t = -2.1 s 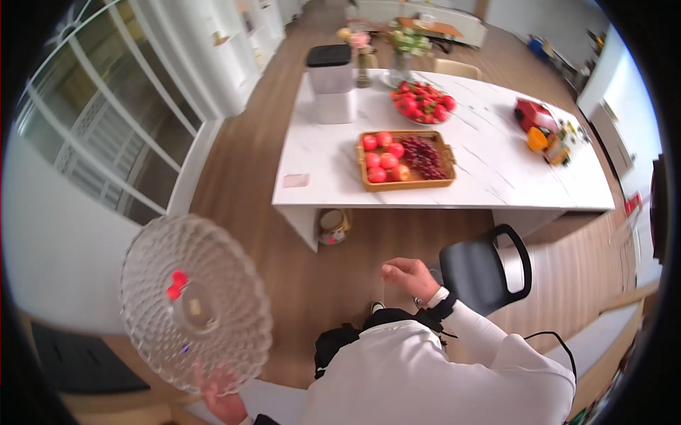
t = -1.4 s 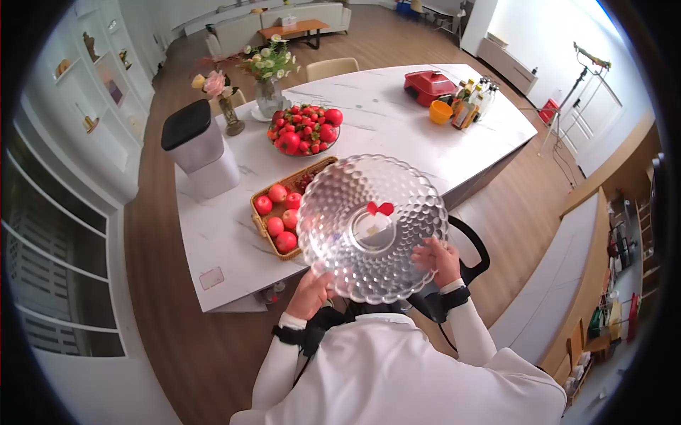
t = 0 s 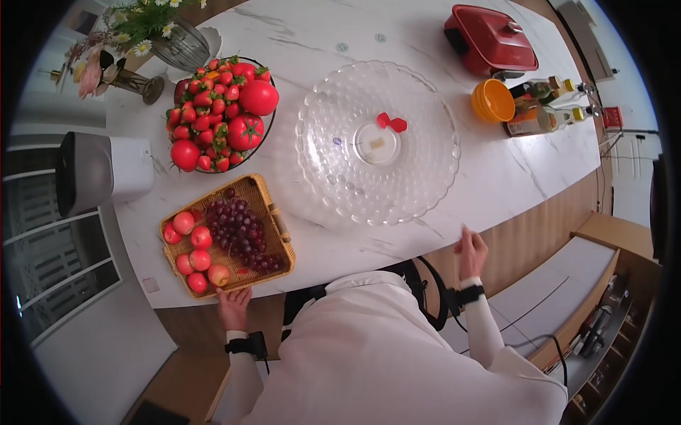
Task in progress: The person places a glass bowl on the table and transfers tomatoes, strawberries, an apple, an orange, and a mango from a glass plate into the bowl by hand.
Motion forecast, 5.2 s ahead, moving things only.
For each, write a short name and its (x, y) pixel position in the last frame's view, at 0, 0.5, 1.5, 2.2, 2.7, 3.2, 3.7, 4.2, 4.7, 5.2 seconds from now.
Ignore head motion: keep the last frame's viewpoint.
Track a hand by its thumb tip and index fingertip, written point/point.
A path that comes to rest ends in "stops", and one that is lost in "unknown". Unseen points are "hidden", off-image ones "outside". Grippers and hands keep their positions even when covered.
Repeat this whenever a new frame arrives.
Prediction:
clear textured glass bowl: (378, 142) (378, 142) (378, 142) (378, 142) (371, 142) (378, 111) (377, 112) (380, 108) (389, 101) (391, 104)
wicker basket of apples and grapes: (227, 236) (227, 236) (227, 236) (227, 236) (227, 236) (221, 237) (206, 253) (191, 247) stops
black chair: (420, 292) (412, 288) (340, 294) (340, 294) (340, 294) hidden hidden hidden hidden hidden
left hand: (215, 290)/(232, 286) (215, 286)/(230, 284) (225, 286)/(229, 287) (334, 266)/(322, 257) (267, 180)/(241, 170) (280, 171)/(265, 165) (270, 230)/(258, 220) (248, 256)/(231, 245) (231, 174)/(235, 164) (231, 165)/(234, 150)
right hand: (462, 228)/(456, 238) (419, 253)/(423, 249) (461, 281)/(458, 283) (464, 210)/(471, 192) (432, 202)/(426, 191) (445, 148)/(440, 141) (443, 148)/(436, 142) (446, 143)/(441, 138) (447, 140)/(444, 131) (447, 146)/(444, 137)

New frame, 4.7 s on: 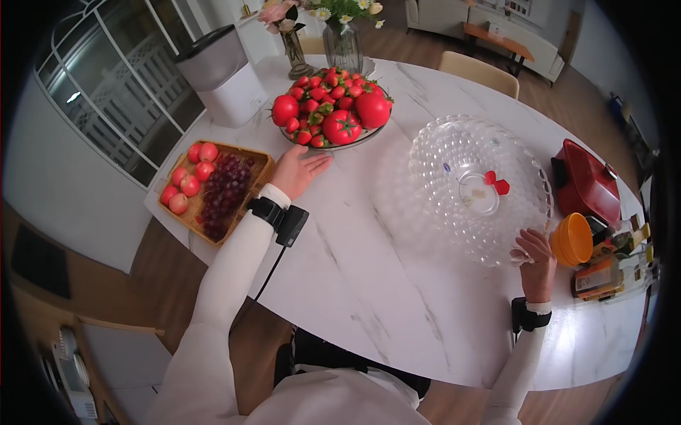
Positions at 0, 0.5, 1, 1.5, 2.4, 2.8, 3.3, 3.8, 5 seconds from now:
clear textured glass bowl: (480, 191) (481, 192) (482, 189) (480, 192) (422, 177) stops
dark-rimmed glass plate of fruit: (332, 109) (332, 111) (331, 110) (338, 133) stops
large red tomato: (372, 109) (371, 109) (373, 107) (388, 126) (374, 112) (376, 107) (388, 113) (485, 169) (454, 165)
large red tomato: (342, 126) (342, 127) (343, 126) (360, 151) (364, 145) stops
large red tomato: (285, 110) (285, 110) (284, 111) (285, 142) stops
left hand: (304, 148)/(314, 150) (311, 144)/(322, 140) (318, 141)/(321, 129) (330, 176)/(333, 162) (360, 185)/(368, 185) (366, 191)/(374, 193) stops
right hand: (518, 252)/(520, 238) (516, 258)/(518, 242) (517, 259)/(517, 241) (518, 256)/(521, 240) (381, 125)/(387, 91) (376, 123)/(378, 90) (393, 123)/(394, 90) (491, 158)/(494, 150) (454, 178)/(458, 143)

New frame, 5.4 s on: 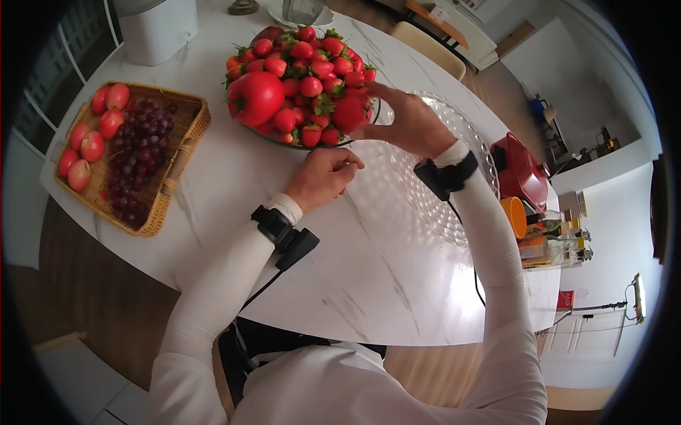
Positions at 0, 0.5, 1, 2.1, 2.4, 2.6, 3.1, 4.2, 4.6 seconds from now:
large red tomato: (352, 110) (353, 107) (436, 130) (465, 175) stops
large red tomato: (255, 98) (255, 98) (255, 98) (255, 98) (255, 98) (251, 106) (366, 70) (446, 179) (441, 179)
left hand: (355, 168)/(360, 170) (355, 169)/(361, 172) (355, 169)/(360, 172) (355, 167)/(360, 170) (354, 169)/(359, 174) (351, 170)/(346, 179) (354, 169)/(360, 172) stops
right hand: (359, 133)/(369, 85) (354, 126)/(363, 85) (439, 145)/(442, 112) (420, 137)/(423, 105) (293, 108)/(268, 62) (253, 114)/(223, 86) (364, 103)/(360, 34) (461, 194)/(472, 158) (469, 191)/(475, 173)

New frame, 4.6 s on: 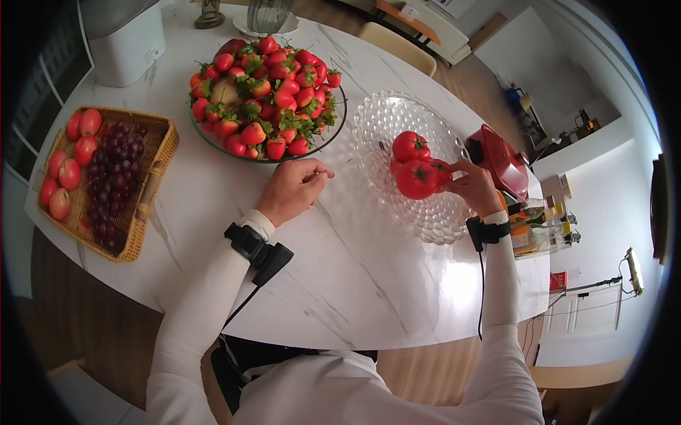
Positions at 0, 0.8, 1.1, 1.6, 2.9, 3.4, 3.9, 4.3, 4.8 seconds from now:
small handful of strawberries: hidden hidden hidden (306, 72) (288, 61) (425, 113) (457, 127) (440, 147) (463, 165)
right hand: (444, 188)/(450, 170) (346, 72)/(344, 54) (327, 62)/(325, 48) (322, 81)/(325, 60) (282, 80)/(273, 57) (417, 122)/(413, 104) (447, 132)/(447, 119) (441, 141)/(438, 134) (457, 167)/(456, 158)

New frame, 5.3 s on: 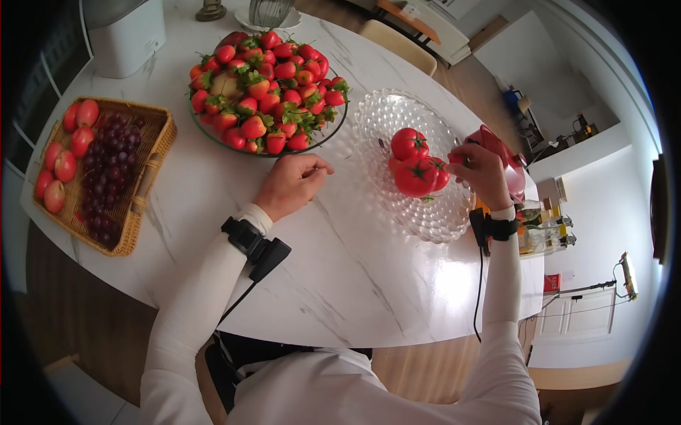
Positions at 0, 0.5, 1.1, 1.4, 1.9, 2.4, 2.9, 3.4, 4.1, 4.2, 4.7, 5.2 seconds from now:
red strawberry: hidden hidden hidden hidden (277, 132) (382, 103) (406, 195) stops
left hand: (323, 172)/(329, 175) (323, 173)/(328, 176) (321, 171)/(321, 175) (320, 175)/(322, 179) (324, 171)/(327, 175) (321, 172)/(328, 175) (325, 176)/(331, 174) (349, 193)/(358, 157) (378, 196)/(386, 165) (372, 193)/(381, 168) (347, 126)/(358, 103) (326, 122)/(350, 102)
right hand: (450, 168)/(451, 156) (377, 126)/(377, 93) (271, 143)/(230, 136) (276, 143)/(248, 131) (282, 134)/(255, 128) (376, 111)/(357, 92) (456, 180)/(459, 168) (380, 259)/(379, 268) (379, 241)/(363, 252) stops

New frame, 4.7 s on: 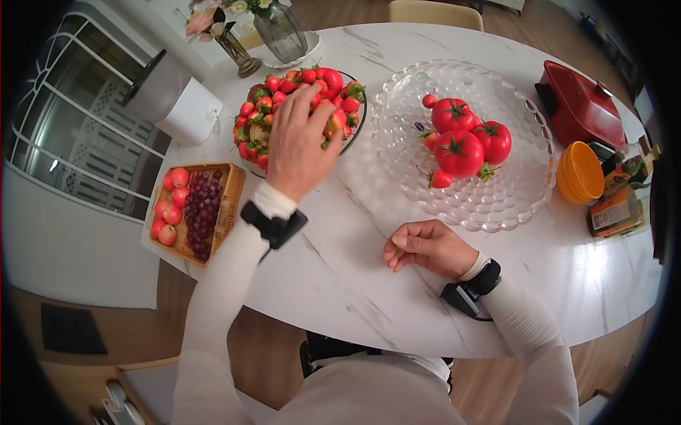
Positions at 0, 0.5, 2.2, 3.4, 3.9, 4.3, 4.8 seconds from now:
handful of leafy strawberries: (325, 119) (336, 115) (335, 125) (421, 83) (425, 81) (462, 65) (481, 106)
left hand: (336, 133)/(331, 109) (332, 133)/(347, 105) (322, 134)/(339, 121) (412, 98)/(414, 83) (425, 99)/(410, 89) (458, 80)/(447, 66) (430, 75)/(437, 53)

